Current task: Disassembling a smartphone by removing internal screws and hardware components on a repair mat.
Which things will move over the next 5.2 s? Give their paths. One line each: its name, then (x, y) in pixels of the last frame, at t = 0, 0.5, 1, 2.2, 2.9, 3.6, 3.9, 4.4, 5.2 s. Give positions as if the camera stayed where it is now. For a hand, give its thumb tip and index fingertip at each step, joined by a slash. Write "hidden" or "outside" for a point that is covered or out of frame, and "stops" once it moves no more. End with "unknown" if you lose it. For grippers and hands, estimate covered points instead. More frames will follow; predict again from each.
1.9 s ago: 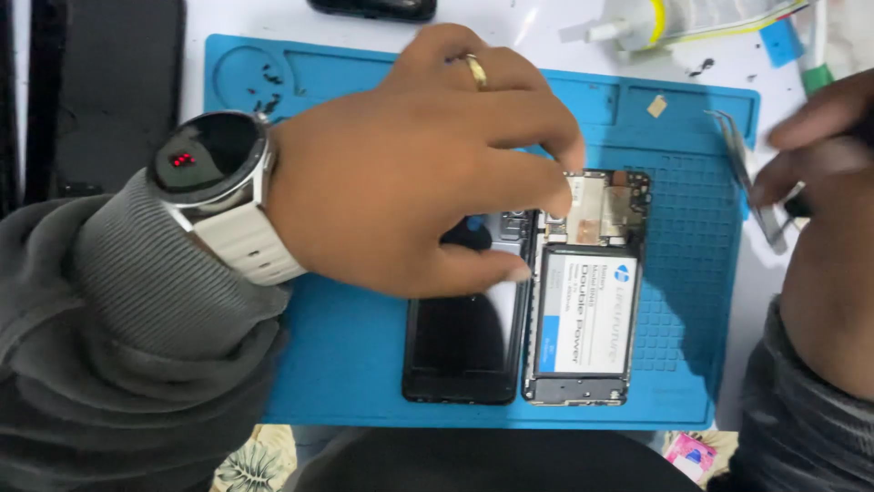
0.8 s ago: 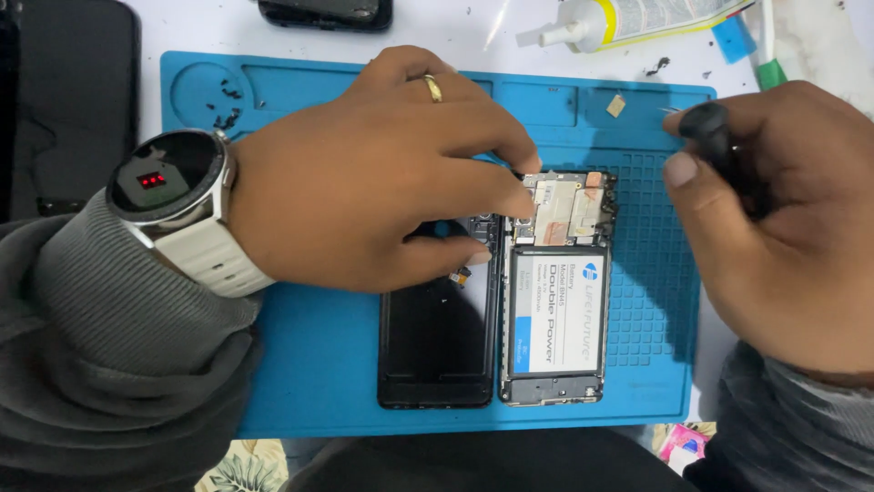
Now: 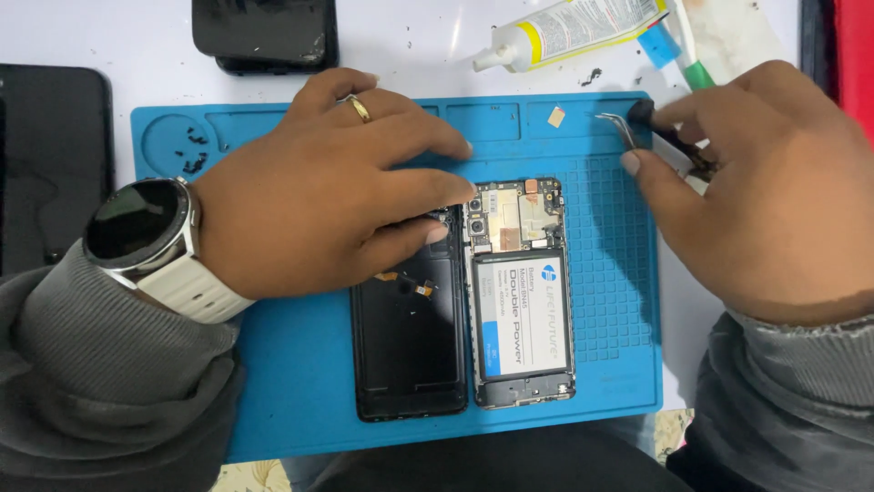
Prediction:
curved metal tweezers: (628, 137) (594, 201) (593, 224) (528, 233) (525, 231) (594, 169) (600, 173) (594, 180) (614, 182)
black and yellow screwdriver: (683, 148) (681, 106) stops
left hand: (430, 228)/(465, 194) (432, 228)/(467, 191) (436, 223)/(465, 193) (442, 221)/(471, 190) (441, 226)/(477, 182) (441, 277)/(479, 250) (436, 285)/(481, 258) (436, 283)/(484, 256) (445, 274)/(486, 237)
right hand: (640, 153)/(669, 108) (617, 210)/(598, 193) (623, 244)/(599, 211) (574, 253)/(540, 214) (583, 250)/(539, 217) (640, 175)/(614, 155) (648, 181)/(618, 160) (639, 191)/(606, 162) (613, 199)/(617, 149)

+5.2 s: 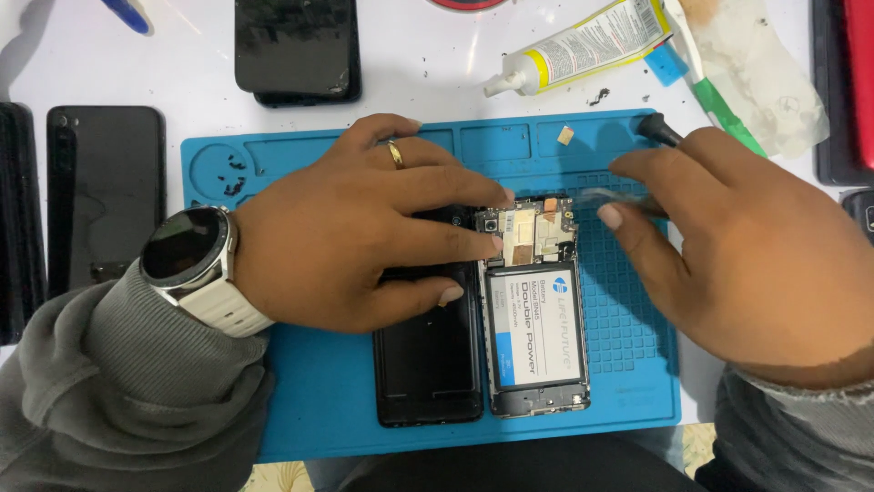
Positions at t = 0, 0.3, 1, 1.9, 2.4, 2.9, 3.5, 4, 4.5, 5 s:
curved metal tweezers: (617, 200) (595, 208) (635, 171) (605, 216) (606, 216) (611, 226) (604, 230) (620, 217) (598, 216) (597, 282)
dual camera module with copper foil: (490, 223) hidden hidden hidden hidden hidden hidden hidden hidden (481, 282)
left hand: (454, 290)/(492, 254) (454, 292)/(495, 249) (456, 284)/(494, 231) (452, 274)/(493, 227) (451, 270)/(493, 225) (454, 270)/(493, 225) (451, 268)/(493, 227) (448, 270)/(493, 228) (465, 274)/(509, 244) (489, 255)/(525, 143)
right hand: (616, 216)/(619, 168) (584, 224)/(578, 182) (640, 195)/(625, 156) (637, 223)/(613, 202) (634, 227)/(604, 203) (636, 232)/(608, 212) (660, 233)/(610, 219) (651, 229)/(623, 201) (590, 234)/(583, 215) (589, 253)/(581, 238)

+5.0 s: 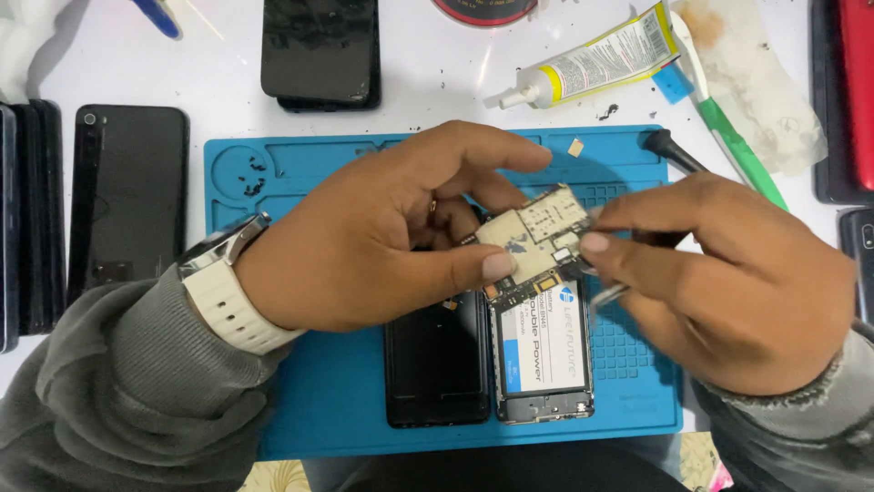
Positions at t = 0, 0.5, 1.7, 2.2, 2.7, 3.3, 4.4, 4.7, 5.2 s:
curved metal tweezers: (608, 294) (580, 200) (559, 215) (563, 225) (559, 220) (554, 235) (640, 226) (614, 268) (598, 301)
phone motherboard with metal shields: (530, 246) (503, 225) (499, 227) (506, 229) (501, 226) (511, 242) (509, 223) (532, 264) (518, 262)
dual camera module with copper foil: (493, 290) (480, 270) (481, 270) (475, 265) (478, 263) hidden hidden hidden hidden
left hand: (506, 264)/(543, 159) (488, 239)/(516, 156) (492, 240)/(515, 168) (487, 228)/(519, 170) (487, 228)/(514, 160) (485, 238)/(528, 173) (480, 221)/(521, 150) (485, 235)/(538, 236) (487, 252)/(505, 273)
right hand: (600, 265)/(593, 251) (620, 203)/(585, 168) (593, 228)/(580, 210) (621, 238)/(575, 219) (598, 236)/(580, 219) (618, 227)/(562, 226) (588, 253)/(596, 184) (563, 282)/(547, 253) (583, 282)/(550, 290)

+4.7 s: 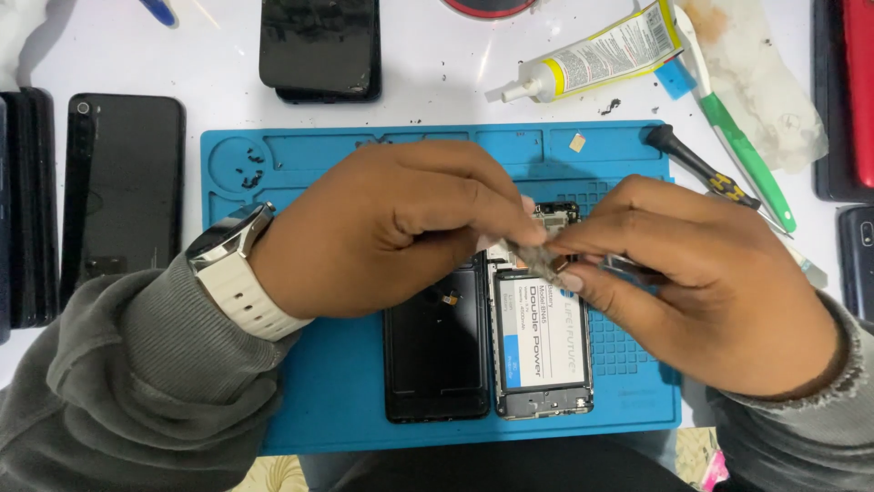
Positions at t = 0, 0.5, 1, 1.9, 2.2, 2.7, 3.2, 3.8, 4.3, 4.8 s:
curved metal tweezers: (617, 262) (601, 295) (594, 322) (584, 201) (553, 229) (564, 216) (563, 220) (545, 236) (548, 232) (564, 217)
phone motherboard with metal shields: (535, 257) (521, 255) (487, 146) (504, 196) (477, 183) (481, 187) (489, 188) (492, 214) (496, 219) (503, 181)
small camera module with silver connector: hidden (540, 290) (523, 291) (441, 314) stops
dual camera module with copper foil: hidden hidden hidden (475, 239) (485, 233) (497, 227) (500, 233) (485, 260) (489, 256) (510, 224)
left hand: (487, 227)/(543, 229) (490, 245)/(509, 266) (472, 146)/(489, 132) (481, 199)/(513, 125) (475, 203)/(504, 120) (475, 195)/(491, 147) (482, 192)/(509, 140) (484, 201)/(521, 132) (487, 198)/(531, 163) (481, 191)/(513, 126)
right hand: (565, 276)/(550, 246) (586, 276)/(553, 283) (577, 299)/(545, 307) (606, 221)/(588, 175) (573, 249)/(559, 217) (580, 234)/(570, 204) (580, 234)/(570, 208) (581, 234)/(548, 227) (573, 237)/(557, 224) (578, 225)/(573, 208)

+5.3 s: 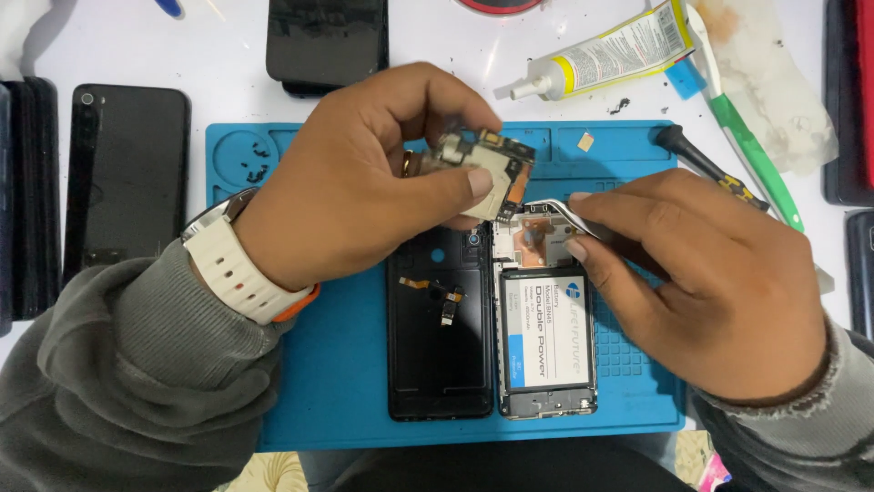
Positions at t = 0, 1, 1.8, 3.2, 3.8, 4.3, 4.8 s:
curved metal tweezers: (576, 221) (578, 218) (562, 217) (555, 216) (554, 227) (589, 256) (626, 191)
phone motherboard with metal shields: (479, 175) (486, 183) (485, 187) (448, 134) (448, 131) (463, 136) (539, 208)
dual camera module with copper foil: (519, 183) (529, 172) (526, 174) (515, 164) (525, 169) (469, 313) (469, 313)
left hand: (489, 178)/(492, 132) (498, 196)/(478, 145) (499, 200)/(479, 147) (457, 115)/(455, 90) (455, 112)/(454, 87) (470, 123)/(465, 94) (513, 224)/(537, 161)
right hand: (583, 235)/(581, 207) (588, 230)/(586, 202) (603, 239)/(576, 211) (536, 223)/(533, 187) (522, 246)/(520, 195) (556, 272)/(540, 252) (583, 209)/(599, 169)

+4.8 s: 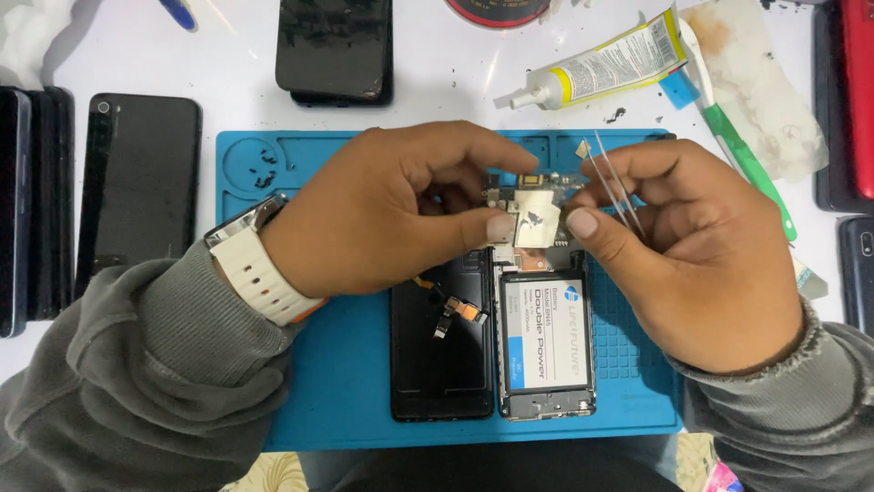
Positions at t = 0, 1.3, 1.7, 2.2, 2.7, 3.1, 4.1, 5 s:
curved metal tweezers: (617, 195) (606, 204) (608, 208) (618, 192) (600, 194) (692, 151) (634, 200) (584, 219)
phone motherboard with metal shields: (534, 212) (531, 215) (523, 245) (539, 223) (468, 248) (456, 270) (442, 296) (442, 296)
left hand: (509, 226)/(532, 166) (495, 243)/(535, 186) (499, 295)/(564, 193) (516, 271)/(549, 181) (445, 232)/(521, 165) (433, 253)/(447, 256) (465, 239)/(483, 222) (474, 265)/(508, 232)
right hand: (577, 213)/(592, 175) (588, 219)/(600, 206) (576, 237)/(578, 215) (572, 232)/(578, 195) (580, 224)/(577, 177) (659, 174)/(676, 126) (644, 214)/(627, 182) (610, 230)/(603, 232)

